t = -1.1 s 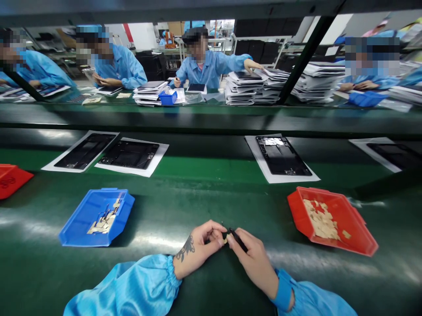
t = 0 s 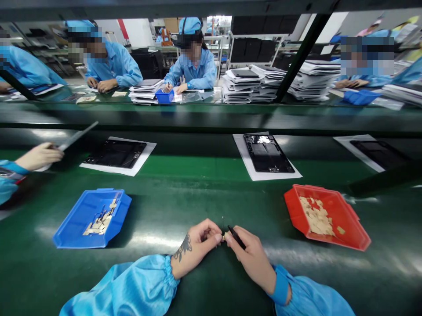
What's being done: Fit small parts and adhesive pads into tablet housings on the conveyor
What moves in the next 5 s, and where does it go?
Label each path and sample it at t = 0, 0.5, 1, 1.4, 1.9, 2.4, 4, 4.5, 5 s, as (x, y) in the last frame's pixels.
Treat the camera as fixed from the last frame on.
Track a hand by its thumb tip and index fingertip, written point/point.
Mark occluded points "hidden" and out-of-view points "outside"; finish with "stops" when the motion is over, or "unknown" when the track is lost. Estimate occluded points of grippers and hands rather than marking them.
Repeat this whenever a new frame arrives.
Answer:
black tweezers: (237, 238) (236, 239) (246, 244) (361, 245) (388, 236) (373, 240) (323, 222) hidden hidden
small gold and black flex part: (223, 238) (223, 238) (229, 240) (334, 226) (353, 217) (342, 217) hidden (168, 232) (164, 228)
black tablet housing: (268, 154) (268, 154) (268, 154) (268, 154) (268, 154) (268, 154) (268, 154) (217, 150) (210, 149)
white protective sheet: (265, 157) (265, 157) (265, 157) (265, 157) (265, 157) (265, 157) (265, 157) (213, 153) (210, 151)
left hand: (222, 235)/(219, 237) (222, 237)/(218, 241) (213, 223)/(210, 229) (269, 211)/(268, 214) (345, 206)/(346, 212) (345, 213)/(339, 219) unknown
right hand: (226, 233)/(233, 248) (227, 234)/(233, 249) (236, 238)/(240, 252) (341, 229)/(336, 233) (369, 223)/(356, 232) (354, 225)/(344, 228) (307, 215)/(298, 212) (200, 155)/(210, 157) (198, 155)/(204, 154)

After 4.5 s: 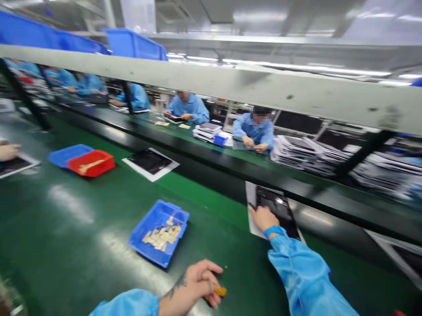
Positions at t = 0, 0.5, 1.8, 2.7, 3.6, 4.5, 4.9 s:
black tweezers: hidden hidden hidden outside hidden (294, 309) (291, 309)
small gold and black flex part: (220, 291) (217, 281) outside outside hidden (262, 314) outside
black tablet housing: (277, 213) (265, 206) hidden outside outside stops
white protective sheet: (272, 215) (265, 209) hidden outside outside stops
left hand: (219, 287)/(220, 273) (213, 285)/(219, 269) outside/(240, 307) outside outside/(289, 304) (243, 315)/outside outside
right hand: (250, 208)/(257, 214) (243, 205)/(247, 206) unknown

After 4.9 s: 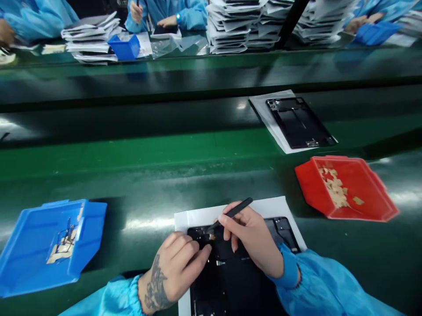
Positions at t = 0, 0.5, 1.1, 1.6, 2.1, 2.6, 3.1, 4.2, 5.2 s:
black tweezers: (235, 211) (232, 214) (229, 215) (229, 217) (238, 224) (235, 213) (235, 220) (235, 246) (226, 303)
black tablet housing: (243, 270) (243, 270) (243, 270) (243, 270) (243, 270) (243, 270) (243, 270) (243, 270) (197, 204)
white protective sheet: (240, 263) (240, 263) (240, 263) (240, 263) (240, 263) (240, 263) (240, 263) (240, 263) (198, 204)
left hand: (201, 250)/(211, 246) (201, 252)/(212, 243) (201, 251)/(210, 242) (202, 247)/(205, 231) (202, 247)/(203, 230) (202, 248)/(204, 230) (203, 247)/(204, 230) (201, 249)/(213, 236) (167, 161)/(169, 164)
right hand: (219, 214)/(223, 214) (217, 220)/(220, 220) (216, 219)/(218, 220) (215, 221)/(218, 221) (222, 225)/(225, 227) (221, 215)/(226, 214) (221, 221)/(222, 222) (218, 244)/(214, 242) (213, 298)/(210, 299)

